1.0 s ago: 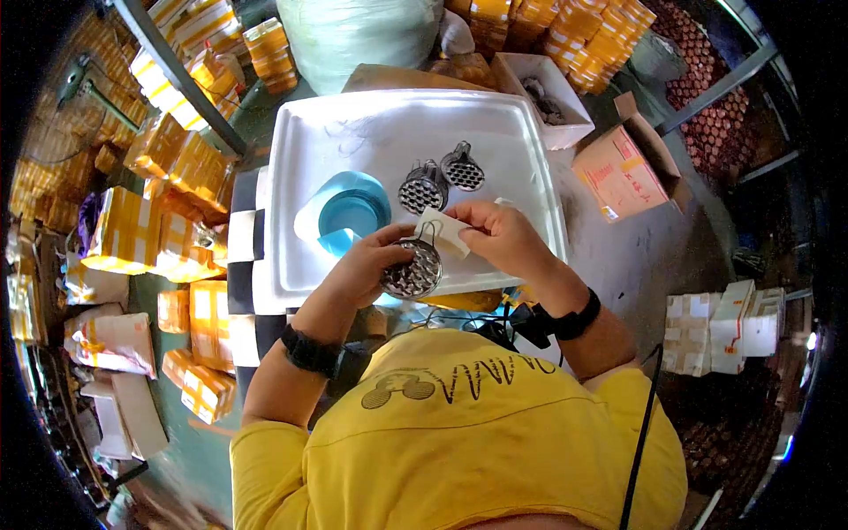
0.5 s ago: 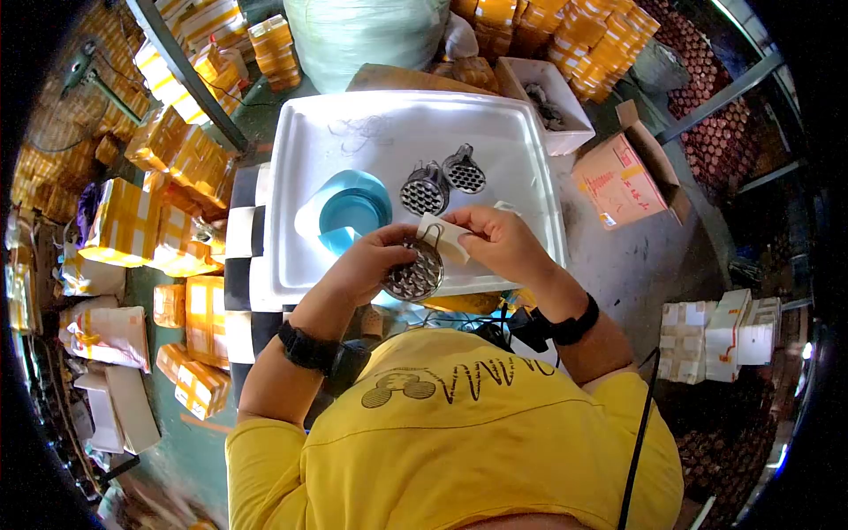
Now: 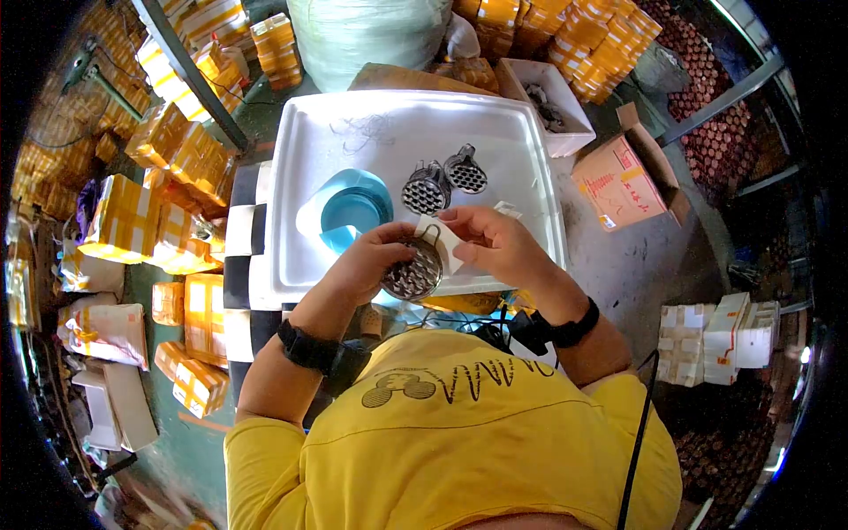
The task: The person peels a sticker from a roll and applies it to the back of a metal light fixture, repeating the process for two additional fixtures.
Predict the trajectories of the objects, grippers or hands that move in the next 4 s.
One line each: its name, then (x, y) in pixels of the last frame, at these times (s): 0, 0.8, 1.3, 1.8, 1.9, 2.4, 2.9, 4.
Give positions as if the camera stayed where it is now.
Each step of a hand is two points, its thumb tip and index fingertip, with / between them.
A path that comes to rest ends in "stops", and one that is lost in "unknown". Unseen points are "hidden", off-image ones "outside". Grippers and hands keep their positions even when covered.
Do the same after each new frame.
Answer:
round perforated metal fixture: (412, 268) (407, 267) (415, 259) (419, 261) (419, 260) (419, 259) (423, 260) (432, 287)
small white sticker sheet: (441, 241) (436, 237) (424, 218) (422, 221) (422, 219) (423, 214) (433, 209) (435, 251)
left hand: (415, 251)/(427, 235) (411, 251)/(426, 237) (413, 236)/(419, 221) (411, 237)/(418, 224) (411, 236)/(419, 225) (414, 224)/(415, 222) (415, 227)/(417, 224) (425, 257)/(423, 261)
right hand: (458, 245)/(442, 222) (466, 254)/(454, 247) (443, 222)/(446, 213) (437, 219)/(442, 208) (437, 217)/(441, 209) (435, 220)/(437, 209) (432, 223)/(438, 196) (434, 236)/(434, 238)

